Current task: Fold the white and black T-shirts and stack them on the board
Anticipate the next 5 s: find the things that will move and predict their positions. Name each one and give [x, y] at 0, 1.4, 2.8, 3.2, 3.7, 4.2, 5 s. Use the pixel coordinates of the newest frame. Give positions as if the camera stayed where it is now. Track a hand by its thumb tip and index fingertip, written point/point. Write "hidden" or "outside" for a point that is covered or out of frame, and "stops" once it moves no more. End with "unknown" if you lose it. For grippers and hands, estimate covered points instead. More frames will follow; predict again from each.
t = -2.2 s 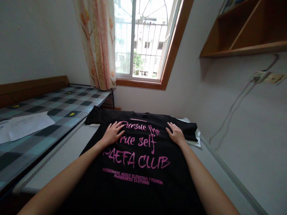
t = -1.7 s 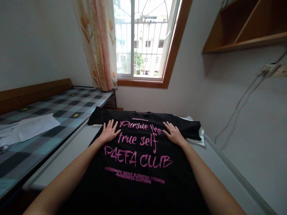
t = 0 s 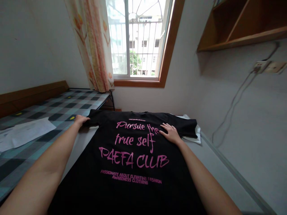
black T-shirt with pink lettering: [133, 158] [135, 157] [133, 174] [133, 173] [133, 171] [132, 154] [132, 152]
white T-shirt: [198, 136] [198, 136] [213, 155] [210, 153] [209, 146] [208, 144] [205, 186]
left hand: [89, 119]/[86, 119] [126, 133]/[124, 125] [122, 127]/[120, 120] [121, 127]/[118, 120] [123, 146]/[117, 134] [126, 133]/[123, 123] [125, 143]/[122, 134]
right hand: [159, 131]/[160, 126] [160, 130]/[162, 125] [162, 128]/[165, 123] [161, 126]/[164, 121] [165, 130]/[164, 124] [166, 125]/[167, 120] [171, 132]/[170, 126]

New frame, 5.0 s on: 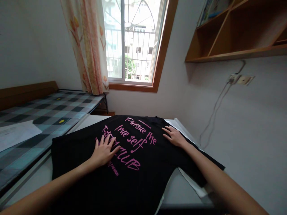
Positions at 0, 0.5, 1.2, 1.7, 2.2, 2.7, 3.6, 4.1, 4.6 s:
black T-shirt with pink lettering: [126, 155] [123, 149] [124, 142] [124, 136] [124, 136] [123, 133] [122, 130] stops
white T-shirt: [193, 184] [182, 189] [155, 192] [126, 185] [127, 185] [126, 177] [125, 176] [126, 172] [125, 173]
left hand: [119, 147]/[116, 138] [117, 142]/[117, 132] [116, 132]/[112, 126] [114, 127]/[113, 125] [116, 131]/[110, 126] [114, 128]/[113, 125] [136, 150]/[140, 147] [136, 149]/[141, 142] [129, 159]/[142, 154]
right hand: [163, 135]/[162, 129] [161, 138]/[161, 132] [156, 140]/[156, 133] [146, 135]/[149, 130] [157, 137]/[157, 131] [160, 133]/[159, 131] [164, 134]/[162, 133] [157, 134]/[157, 130] [158, 135]/[156, 135]

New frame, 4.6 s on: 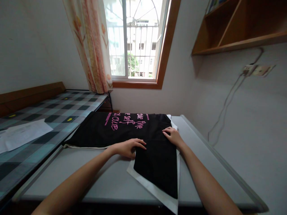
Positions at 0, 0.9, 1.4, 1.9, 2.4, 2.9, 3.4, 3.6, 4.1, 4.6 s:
black T-shirt with pink lettering: [126, 127] [125, 126] [125, 125] [125, 125] [125, 126] [125, 126] [126, 126] [126, 127] [126, 128] [126, 134]
white T-shirt: [131, 168] [154, 168] [154, 168] [154, 168] [154, 168] [154, 168] [154, 168] [154, 168] [156, 170] [161, 182]
left hand: [135, 155]/[148, 151] [138, 131]/[136, 131] [135, 136]/[135, 134] [132, 134]/[134, 130] [135, 138]/[139, 138] [137, 138]/[139, 139] [125, 130]/[130, 129] [117, 127]/[119, 124] [117, 130]/[119, 126] [117, 137]/[119, 133]
right hand: [164, 132]/[162, 132] [164, 127]/[160, 129] [159, 138]/[157, 132] [164, 131]/[164, 130] [159, 131]/[158, 127] [165, 132]/[168, 136] [166, 129]/[163, 127] [163, 131]/[162, 127] [166, 136]/[164, 131] [171, 145]/[169, 138]

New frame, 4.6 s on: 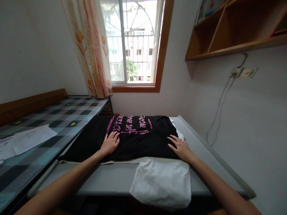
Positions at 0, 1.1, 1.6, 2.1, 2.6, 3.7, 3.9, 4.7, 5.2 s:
black T-shirt with pink lettering: [126, 135] [125, 136] [126, 131] [126, 128] [127, 126] [129, 126] [130, 127] [134, 130] [135, 131]
white T-shirt: [159, 174] [136, 151] [136, 151] [136, 151] [136, 151] [131, 148] [131, 151] [132, 164] [134, 165]
left hand: [118, 139]/[120, 134] [68, 159]/[76, 153] [75, 139]/[74, 139] [77, 130]/[76, 129] [91, 121]/[87, 120] [119, 133]/[118, 129] [121, 135]/[119, 130] [118, 130]/[119, 130] [114, 131]/[112, 127]
right hand: [169, 144]/[167, 137] [180, 151]/[176, 149] [174, 131]/[172, 131] [171, 127]/[170, 128] [167, 122]/[167, 123] [155, 131]/[158, 128] [158, 133]/[160, 129] [160, 130]/[162, 132] [160, 131]/[159, 131]

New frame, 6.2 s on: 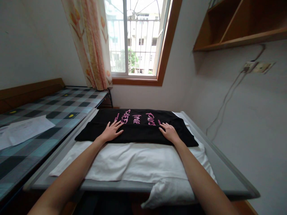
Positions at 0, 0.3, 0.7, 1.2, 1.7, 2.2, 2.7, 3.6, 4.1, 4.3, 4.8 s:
left hand: [123, 131]/[124, 124] [123, 131]/[124, 124] [101, 122]/[99, 120] [94, 124]/[91, 122] [93, 121]/[90, 120] [92, 121]/[87, 121] [92, 123]/[87, 122] [117, 128]/[115, 121] [116, 128]/[115, 121] [116, 128]/[114, 121] [101, 125]/[100, 120]
right hand: [159, 128]/[159, 124] [160, 128]/[160, 125] [178, 124]/[178, 123] [181, 127]/[181, 127] [180, 128]/[181, 127] [181, 128]/[181, 126] [181, 129]/[181, 126] [162, 127]/[163, 124] [168, 127]/[171, 123] stops

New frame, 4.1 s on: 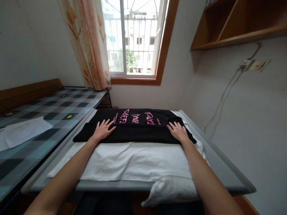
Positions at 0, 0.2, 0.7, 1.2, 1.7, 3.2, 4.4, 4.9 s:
black T-shirt with pink lettering: [135, 125] [135, 125] [135, 125] [134, 125] [135, 125] [132, 136] [131, 139] [131, 139]
white T-shirt: [134, 159] [134, 159] [134, 159] [134, 159] [134, 159] [134, 176] [122, 171] [122, 171]
left hand: [115, 127]/[113, 121] [115, 128]/[113, 121] [100, 125]/[98, 120] [124, 123]/[123, 118] [123, 122]/[121, 118] stops
right hand: [167, 125]/[170, 122] [168, 126]/[170, 122] [168, 126]/[170, 122] [162, 124]/[161, 121] [159, 126]/[159, 122] [162, 114]/[162, 114] [160, 106]/[160, 107] [155, 108]/[159, 108]

